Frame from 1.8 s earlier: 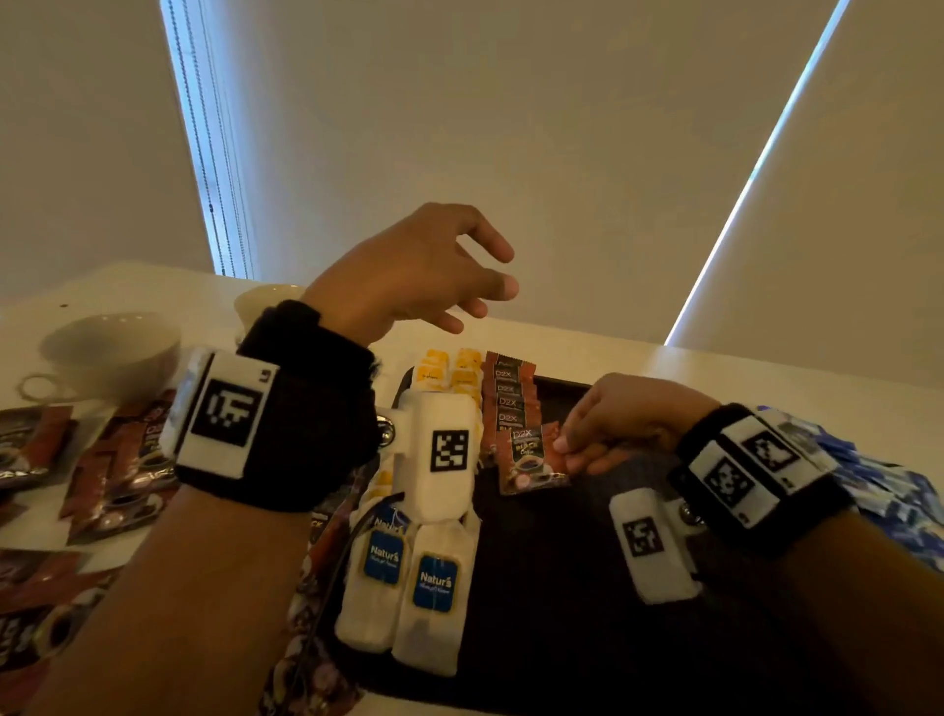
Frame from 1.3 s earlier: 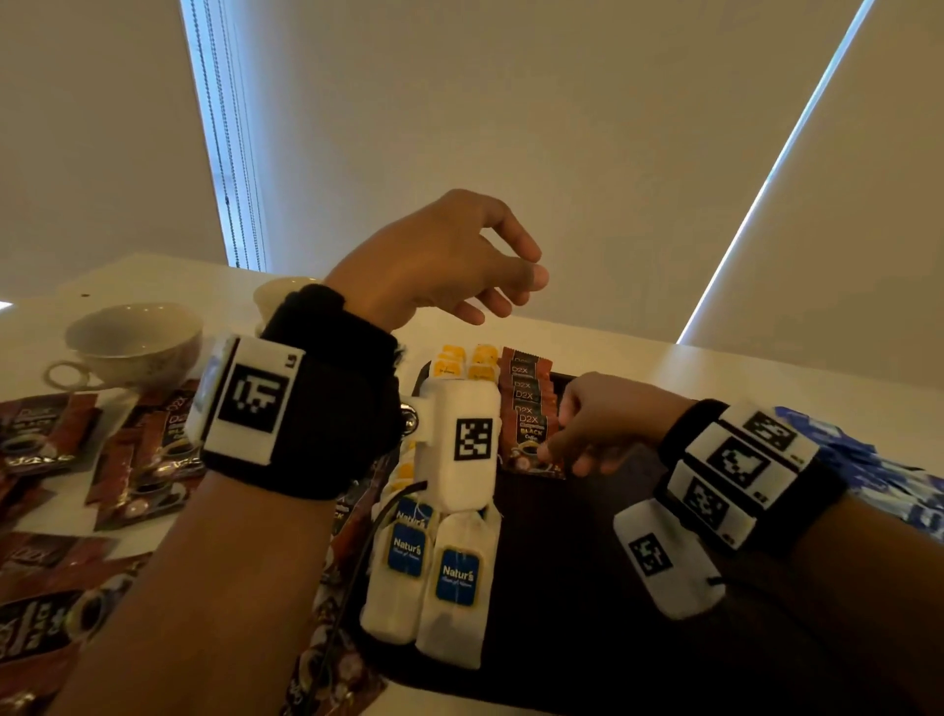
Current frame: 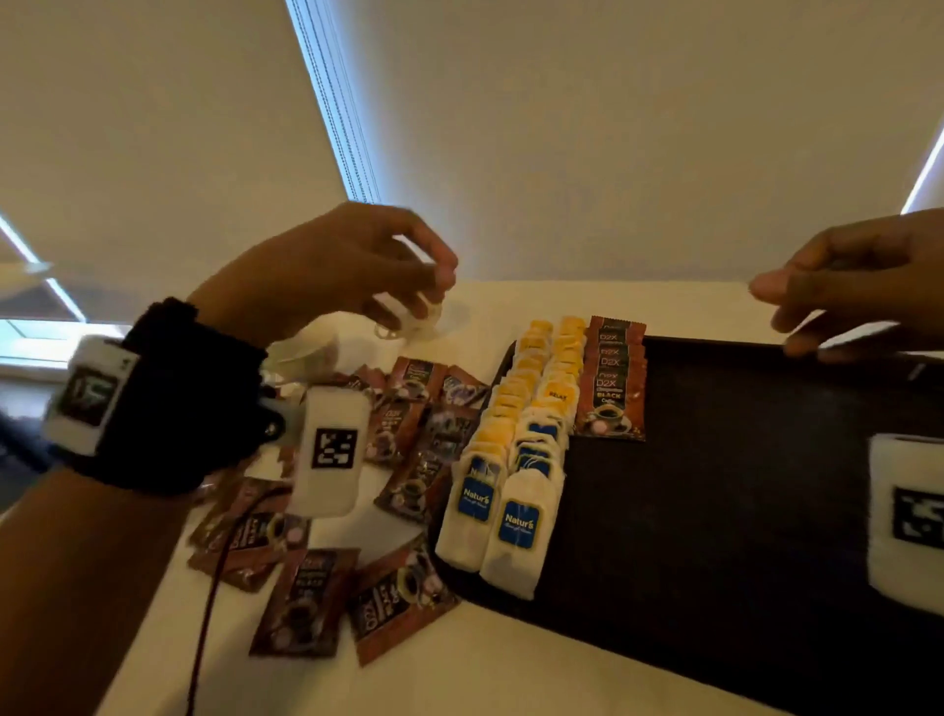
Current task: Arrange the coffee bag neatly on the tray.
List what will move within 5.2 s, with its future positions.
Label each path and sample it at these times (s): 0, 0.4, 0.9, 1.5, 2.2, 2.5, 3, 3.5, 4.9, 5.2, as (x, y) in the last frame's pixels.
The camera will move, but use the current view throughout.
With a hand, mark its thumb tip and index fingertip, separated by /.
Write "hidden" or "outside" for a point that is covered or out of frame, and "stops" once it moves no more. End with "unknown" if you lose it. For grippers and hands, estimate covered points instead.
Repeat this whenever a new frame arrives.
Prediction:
bunch of red coffee sachets: hidden hidden hidden (443, 404) (385, 344) (385, 289) (649, 255) (666, 259) (634, 283) (650, 285)
red coffee sachet: (398, 598) (410, 588) (409, 513) (409, 513) (409, 513) (409, 513) (409, 513) (409, 513) hidden hidden
left hand: (461, 276)/(461, 264) (384, 611)/(432, 428) (439, 470)/(459, 347) (443, 428)/(471, 366) (381, 335)/(396, 322) (378, 279)/(393, 260) (654, 239)/(653, 221) (602, 254)/(615, 220) (637, 267)/(660, 232) (639, 261)/(660, 230)
right hand: (815, 303)/(747, 303) (874, 296)/(773, 299) (905, 284)/(776, 282) (933, 263)/(803, 269) (820, 262)/(768, 277) (742, 278)/(711, 283) (657, 265)/(645, 254) (703, 256)/(683, 241) (630, 305)/(648, 239) (646, 312)/(664, 252)

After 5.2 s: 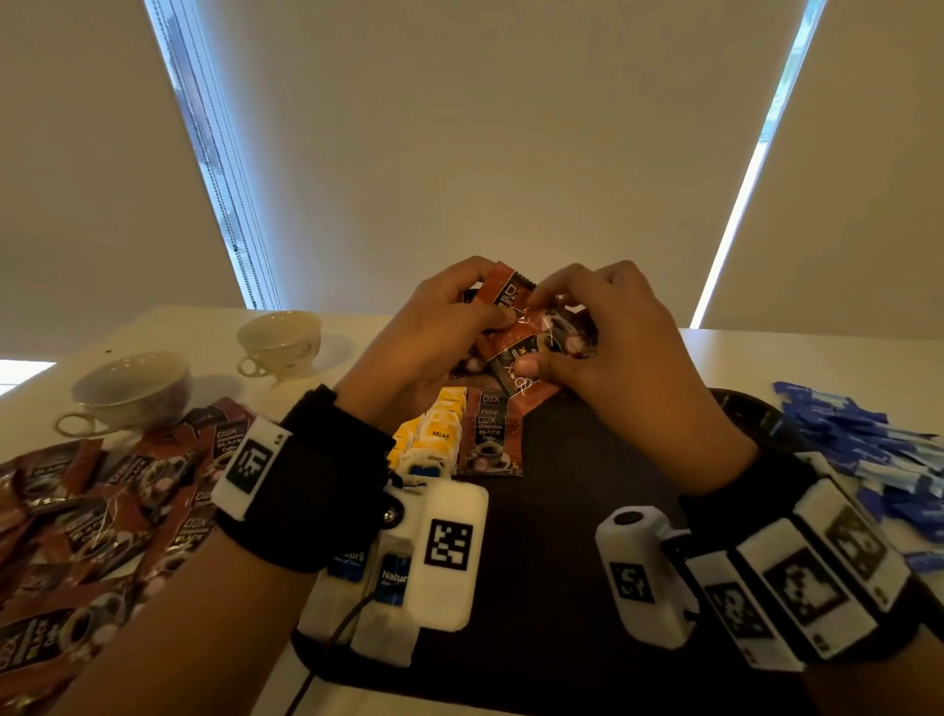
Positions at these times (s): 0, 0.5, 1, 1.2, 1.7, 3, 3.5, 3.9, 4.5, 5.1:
bunch of red coffee sachets: (519, 331) (480, 293) (450, 268) (448, 264) (460, 271) (453, 297) (458, 298) (461, 302) (463, 306) (460, 315)
red coffee sachet: hidden (571, 347) (503, 455) (495, 477) (486, 463) (471, 461) (471, 461) hidden hidden hidden
red coffee sachet: hidden hidden hidden hidden hidden (494, 405) (498, 494) (489, 480) stops
left hand: (510, 307)/(527, 280) (463, 275)/(470, 249) (426, 250)/(434, 221) (422, 244)/(429, 214) (439, 251)/(442, 221) (452, 278)/(467, 261) (455, 274)/(469, 259) (459, 278)/(474, 262) (463, 284)/(479, 267) (464, 292)/(476, 276)
right hand: (516, 356)/(530, 301) (573, 315)/(588, 316) (530, 442)/(543, 454) (522, 463)/(528, 468) (514, 456)/(517, 453) (525, 390)/(532, 385) (521, 475)/(524, 425) (515, 466)/(512, 433) (479, 504)/(492, 472) (498, 342)/(507, 332)

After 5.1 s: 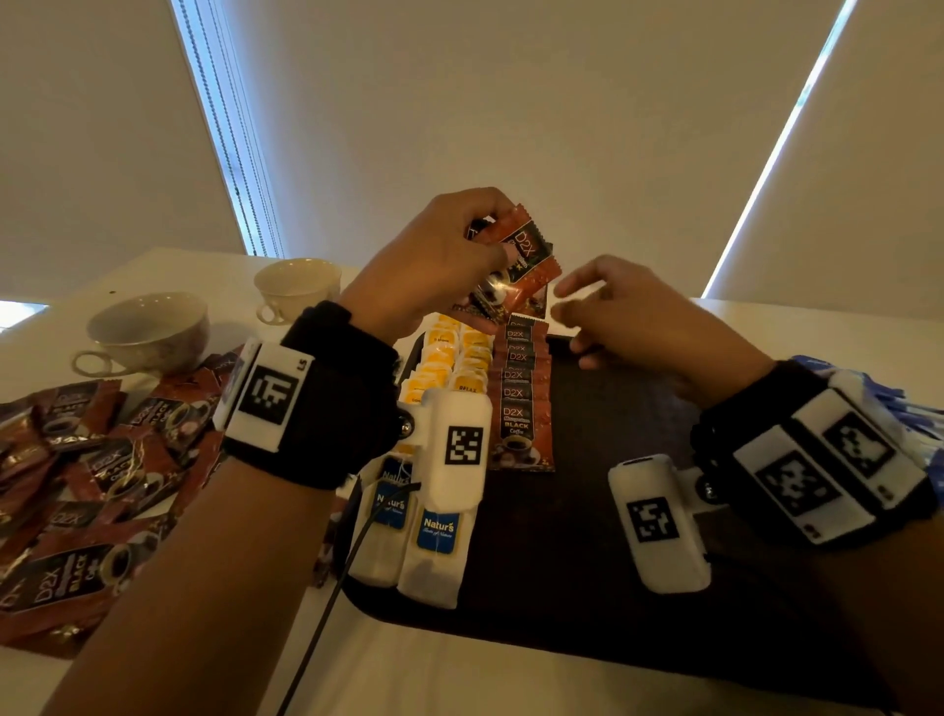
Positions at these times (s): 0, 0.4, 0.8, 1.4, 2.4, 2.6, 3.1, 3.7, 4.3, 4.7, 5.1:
bunch of red coffee sachets: (509, 266) (520, 272) (483, 251) (491, 260) (500, 270) (498, 277) (500, 293) hidden hidden hidden hidden
red coffee sachet: hidden (535, 264) (565, 377) (520, 458) (517, 453) (518, 454) (518, 454) (518, 454) hidden hidden hidden
red coffee sachet: hidden hidden hidden hidden hidden hidden hidden (539, 380) (518, 478) stops
red coffee sachet: hidden hidden hidden hidden hidden hidden hidden (488, 259) (492, 268) (494, 272) (497, 277)
left hand: (516, 241)/(529, 225) (530, 253)/(535, 243) (481, 223)/(505, 209) (492, 229)/(515, 215) (500, 239)/(524, 228) (500, 247)/(523, 236) (524, 278)/(532, 257) (483, 208)/(490, 215) (492, 218)/(503, 220) (493, 221)/(505, 222) (497, 226)/(509, 229)
right hand: (543, 298)/(550, 288) (557, 273)/(557, 268) (592, 361)/(597, 332) (538, 430)/(541, 409) (511, 482)/(503, 437) (507, 405)/(521, 379) (519, 275)/(539, 257) (554, 382)/(567, 345) (538, 467)/(536, 424) (514, 506)/(509, 444) (517, 508)/(517, 445)

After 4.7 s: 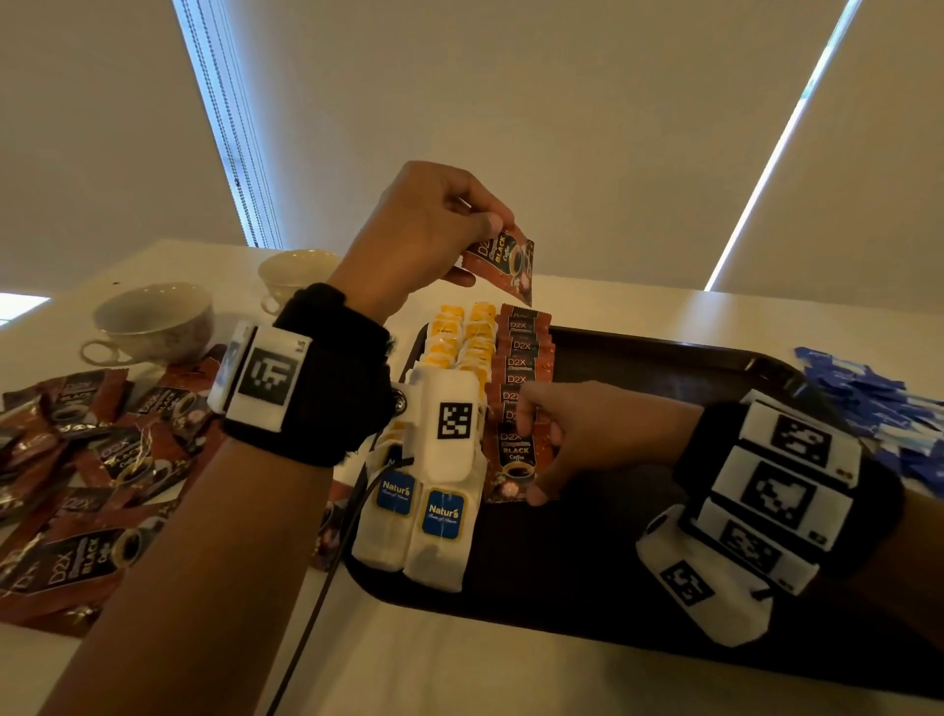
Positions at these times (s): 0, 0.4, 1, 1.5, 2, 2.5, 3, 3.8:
red coffee sachet: (500, 261) (503, 267) (513, 299) (539, 437) (514, 471) (511, 477) (514, 484) (518, 470)
left hand: (499, 211)/(511, 212) (503, 216)/(515, 219) (516, 281)/(520, 233) (533, 251)/(527, 226) (528, 256)/(521, 229) (528, 259)/(520, 232) (531, 262)/(525, 239) (532, 272)/(526, 248)
right hand: (519, 493)/(513, 433) (521, 496)/(521, 434) (545, 278)/(552, 255) (568, 432)/(557, 418) (527, 469)/(531, 456) (495, 490)/(494, 466) (511, 501)/(504, 486) (570, 357)/(560, 335)

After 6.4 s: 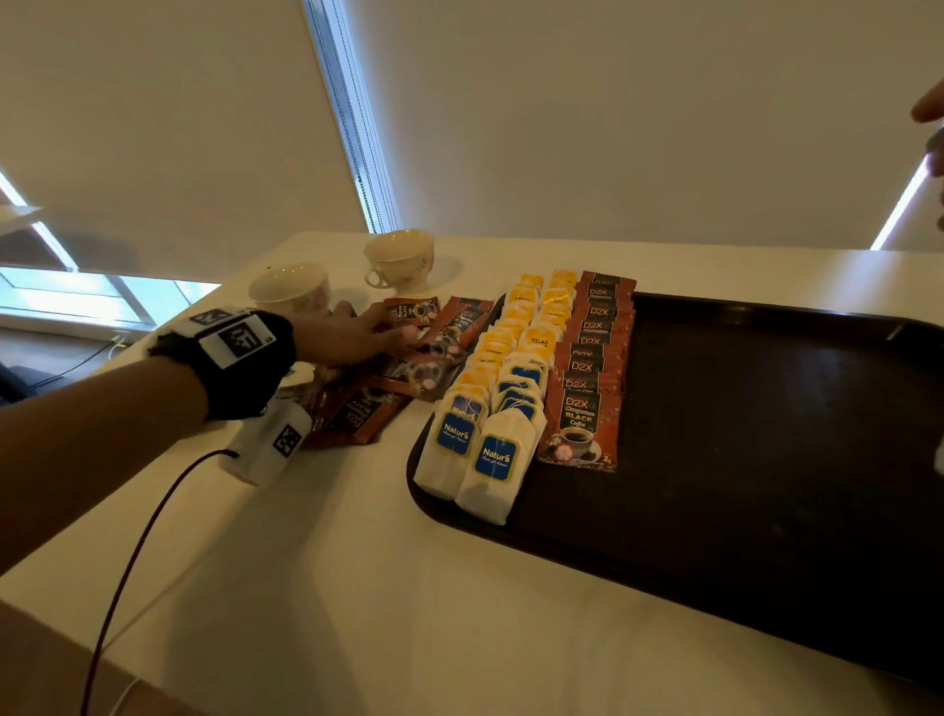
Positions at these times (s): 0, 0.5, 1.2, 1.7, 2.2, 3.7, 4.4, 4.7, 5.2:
bunch of red coffee sachets: hidden hidden (375, 315) (373, 296) (602, 215) (557, 140) (544, 128) (547, 132) (570, 172)
red coffee sachet: hidden hidden hidden hidden hidden (634, 370) (570, 448) (559, 448) (572, 443)

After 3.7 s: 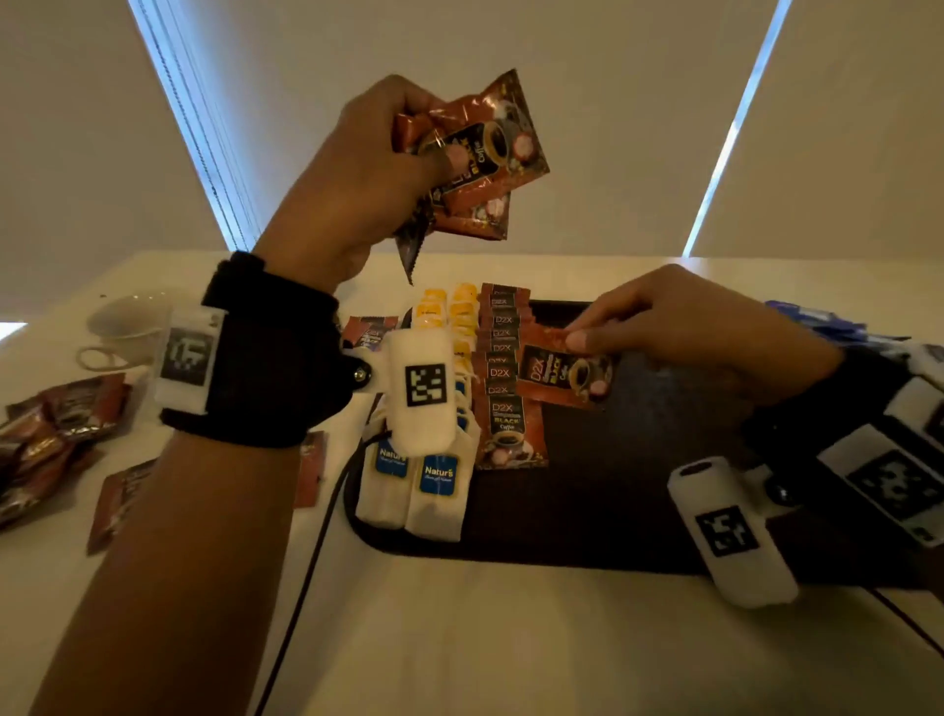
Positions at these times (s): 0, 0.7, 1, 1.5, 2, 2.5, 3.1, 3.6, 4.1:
bunch of red coffee sachets: (469, 159) (457, 147) (460, 151) (483, 190) (490, 263) (466, 288) (458, 273) (455, 282) (454, 282)
red coffee sachet: (565, 369) (509, 451) (502, 454) (507, 446) (506, 440) (506, 440) hidden hidden hidden
red coffee sachet: hidden hidden hidden hidden hidden (520, 317) (518, 450) (506, 461) (504, 448)
left hand: (463, 141)/(448, 108) (446, 118)/(434, 82) (450, 123)/(435, 87) (478, 166)/(468, 134) (492, 250)/(497, 226) (504, 272)/(512, 249) (487, 244)/(489, 221) (486, 247)/(489, 225) (487, 252)/(489, 228)
right hand: (566, 334)/(560, 337) (527, 438)/(558, 447) (499, 482)/(512, 439) (489, 465)/(514, 437) (539, 250)/(579, 232) (532, 314)/(540, 299) (559, 451)/(547, 444) (504, 486)/(515, 464) (499, 464)/(496, 443)

